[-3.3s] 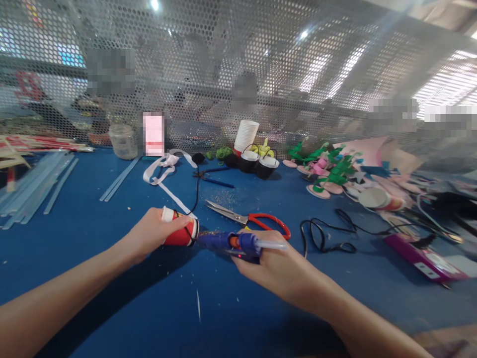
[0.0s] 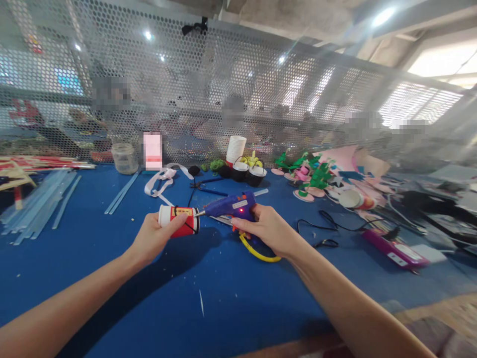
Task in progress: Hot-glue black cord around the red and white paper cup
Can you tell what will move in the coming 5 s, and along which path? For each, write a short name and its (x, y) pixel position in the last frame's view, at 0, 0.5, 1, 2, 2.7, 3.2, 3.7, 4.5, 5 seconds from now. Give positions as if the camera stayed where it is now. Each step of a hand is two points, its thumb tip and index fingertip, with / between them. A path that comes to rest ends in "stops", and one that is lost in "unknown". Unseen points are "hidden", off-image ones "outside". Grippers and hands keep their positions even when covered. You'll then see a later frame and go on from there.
red and white paper cup: (180, 221) (181, 224) (185, 229) (189, 235) (191, 238) (191, 236) (190, 236) (184, 225) (188, 229)
blue hot glue gun: (233, 207) (242, 192) (248, 200) stops
black cord: (189, 202) (189, 203) (189, 207) (200, 212) (199, 212) (200, 212) (200, 212) (204, 206) (202, 210)
left hand: (189, 213)/(189, 221) (189, 216)/(190, 223) (194, 220)/(192, 230) (195, 216)/(200, 231) (197, 220)/(201, 232) (197, 224)/(199, 236) (197, 228)/(202, 235) (191, 226)/(193, 234) (195, 232)/(199, 240)
right hand: (231, 221)/(236, 224) (243, 194)/(248, 204) (218, 204)/(222, 205) (205, 214)/(201, 210) (205, 215)/(204, 209) (206, 215)/(204, 210) (205, 217)/(203, 212) (209, 200)/(212, 214) (213, 214)/(207, 221)

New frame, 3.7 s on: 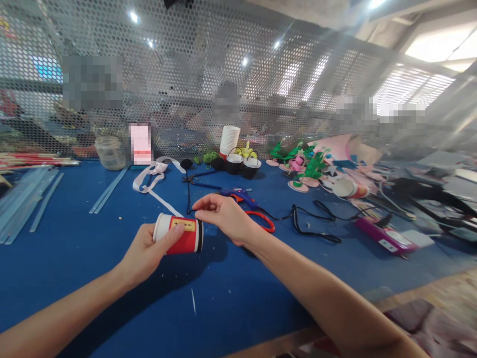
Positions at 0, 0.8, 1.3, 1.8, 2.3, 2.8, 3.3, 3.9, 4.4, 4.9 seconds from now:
red and white paper cup: (179, 235) (173, 223) (176, 227) (182, 227) (176, 231) (181, 235) (177, 235) (165, 221) (173, 212) (171, 219)
blue hot glue gun: (241, 196) (241, 196) (241, 196) (241, 196) (241, 196) (241, 196) (241, 196) (235, 181) (217, 194) (219, 220)
black cord: (190, 209) (193, 202) (192, 206) (195, 205) (194, 206) (182, 205) (179, 206) (175, 194) (176, 190) (173, 194)
left hand: (185, 226)/(192, 233) (179, 225)/(182, 232) (184, 231)/(189, 239) (189, 237)/(195, 229) (182, 218)/(183, 223) (189, 231)/(189, 230) (186, 220)/(184, 228) (171, 208)/(173, 217) (179, 204)/(176, 214) (176, 208)/(170, 222)
right hand: (195, 214)/(194, 209) (199, 196)/(203, 211) (204, 210)/(197, 218) (199, 212)/(202, 223) (197, 217)/(198, 217) (197, 203)/(180, 211) (214, 196)/(203, 194) (243, 194)/(244, 187) (213, 204)/(211, 208) (211, 229)/(211, 227)

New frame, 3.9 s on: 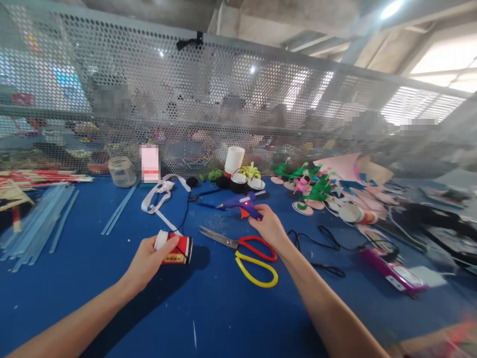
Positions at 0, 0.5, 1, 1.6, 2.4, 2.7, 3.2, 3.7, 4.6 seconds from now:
red and white paper cup: (174, 248) (181, 238) (180, 243) stops
blue hot glue gun: (241, 204) (224, 223) (224, 248) (225, 255) (223, 260) (223, 257) (223, 259) (223, 252) (221, 247)
left hand: (180, 237)/(182, 243) (187, 230)/(184, 238) (184, 232)/(178, 246) (185, 231)/(178, 245) (185, 231)/(172, 245) (185, 230)/(174, 244) (185, 231)/(174, 245) (184, 233)/(177, 247) (183, 236)/(179, 247)
right hand: (249, 217)/(250, 210) (220, 235)/(217, 237) (217, 258)/(217, 255) (218, 260)/(225, 265) (219, 262)/(225, 270) (220, 260)/(226, 268) (220, 262)/(226, 270) (218, 257)/(222, 262) (216, 252)/(218, 256)

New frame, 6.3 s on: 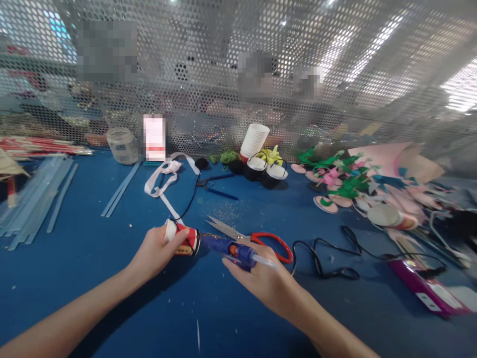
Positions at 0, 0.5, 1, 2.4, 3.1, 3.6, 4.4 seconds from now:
blue hot glue gun: (233, 250) (232, 260) (231, 261) (231, 240) (259, 191) (257, 195) (257, 195)
left hand: (187, 232)/(187, 239) (187, 229)/(181, 241) (187, 228)/(181, 240) (189, 233)/(186, 241) (187, 231)/(182, 241) (188, 232)/(182, 243) (193, 222)/(189, 237)
right hand: (228, 258)/(235, 265) (230, 266)/(236, 275) (229, 269)/(237, 278) (224, 247)/(222, 247) (257, 192)/(256, 199) (233, 228)/(239, 221) (189, 234)/(195, 234)

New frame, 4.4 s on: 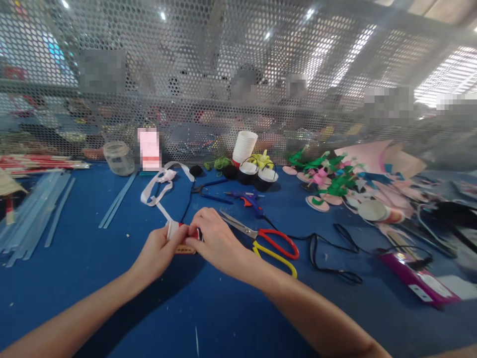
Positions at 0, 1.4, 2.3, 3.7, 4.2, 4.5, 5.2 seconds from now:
red and white paper cup: (183, 239) (189, 238) (189, 237) (180, 224) (181, 229) stops
black cord: (186, 213) (198, 216) (197, 216) (193, 202) (189, 205) (183, 203) (187, 207)
left hand: (188, 228)/(186, 243) (195, 224)/(192, 236) (192, 227)/(196, 232) (183, 214)/(188, 217) (191, 225)/(190, 233) (194, 228)/(186, 240) (188, 223)/(180, 238)
right hand: (185, 240)/(191, 240) (204, 215)/(201, 213) (202, 217)/(200, 216) (200, 224)/(206, 228) (206, 217)/(194, 210) (201, 228)/(183, 220) (251, 205)/(250, 200)

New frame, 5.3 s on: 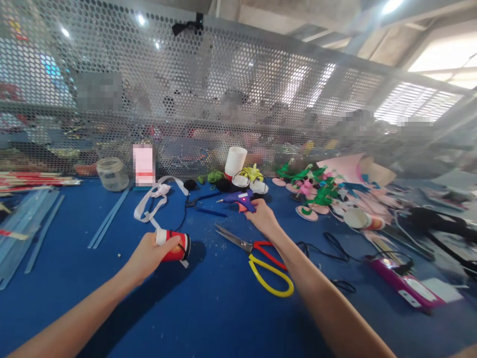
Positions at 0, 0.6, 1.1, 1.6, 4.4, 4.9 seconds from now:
blue hot glue gun: (241, 200) (224, 237) (221, 243) (222, 245) (220, 250) (220, 250)
left hand: (182, 237)/(175, 250) (186, 236)/(182, 247) stops
right hand: (244, 213)/(246, 205) (219, 249)/(226, 256) (217, 253)/(220, 256) (220, 255)/(229, 262) (219, 258)/(224, 263) (220, 260)/(227, 266)

